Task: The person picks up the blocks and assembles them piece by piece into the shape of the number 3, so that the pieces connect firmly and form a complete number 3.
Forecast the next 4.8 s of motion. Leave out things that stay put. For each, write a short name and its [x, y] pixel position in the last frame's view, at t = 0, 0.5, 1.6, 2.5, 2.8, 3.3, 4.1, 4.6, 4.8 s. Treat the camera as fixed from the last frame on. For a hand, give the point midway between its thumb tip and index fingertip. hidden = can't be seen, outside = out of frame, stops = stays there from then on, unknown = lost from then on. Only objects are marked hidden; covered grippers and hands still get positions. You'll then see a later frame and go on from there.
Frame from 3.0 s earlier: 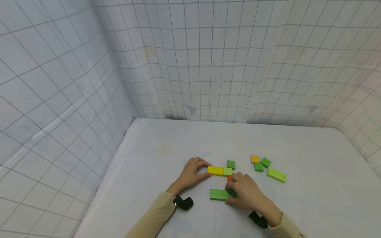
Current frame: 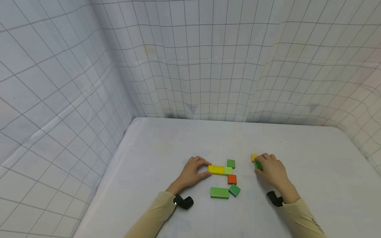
green square block: [258, 165] [257, 165] [253, 186] [248, 210] [238, 214] [222, 214] [208, 207] [205, 204] [204, 203]
right hand: [249, 165] [248, 164] [247, 189] [242, 213] [234, 216] [218, 217] [204, 209] [202, 205] [201, 204]

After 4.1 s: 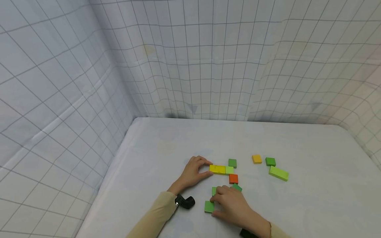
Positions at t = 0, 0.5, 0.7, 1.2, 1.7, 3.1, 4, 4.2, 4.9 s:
green square block: [210, 207] [206, 204] [205, 202] [203, 198] [203, 194] [205, 192] stops
right hand: [205, 209] [203, 205] [202, 204] [200, 200] [200, 196] [202, 196] [203, 192] stops

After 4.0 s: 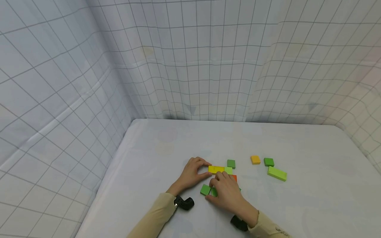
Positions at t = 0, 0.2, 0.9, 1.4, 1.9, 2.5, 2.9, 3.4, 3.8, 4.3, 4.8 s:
yellow-orange square block: [255, 159] [255, 159] [255, 159] [255, 159] [255, 159] [252, 159] [244, 155] [241, 154] [235, 154] [231, 154] [231, 155]
right hand: [202, 193] [202, 193] [202, 194] [203, 194] [225, 166] [244, 160] [236, 156] [234, 152] [228, 152] [225, 153] [225, 154]

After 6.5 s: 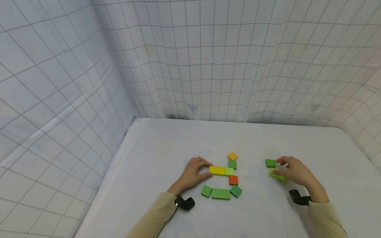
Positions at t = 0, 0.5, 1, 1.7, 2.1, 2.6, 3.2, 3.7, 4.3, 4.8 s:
long lime-green block: [278, 175] [271, 177] [255, 164] [243, 146] [238, 141] [235, 142] [224, 147] [223, 149] stops
right hand: [266, 167] [263, 177] [250, 166] [238, 146] [233, 142] [232, 142] [220, 146] [219, 147] [219, 148] [234, 142]

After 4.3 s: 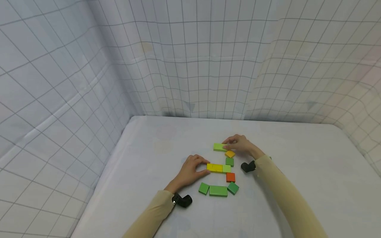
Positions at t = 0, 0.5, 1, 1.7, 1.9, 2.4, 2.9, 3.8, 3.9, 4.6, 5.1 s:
green square block: [266, 160] [266, 160] [266, 160] [250, 146] [240, 142] [235, 141] [227, 138] [208, 141] [208, 142] [209, 145] [209, 146]
right hand: [217, 145] [231, 140] [256, 156] [239, 148] [231, 143] [230, 139] [222, 138] [203, 140] [202, 140] [203, 144] [204, 145]

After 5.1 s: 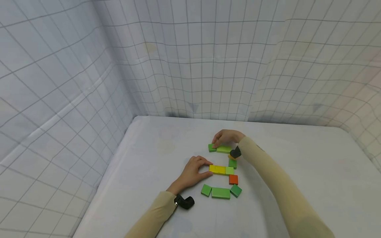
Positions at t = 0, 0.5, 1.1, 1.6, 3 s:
right hand: [207, 146] [207, 147] [207, 143] [225, 143] unknown

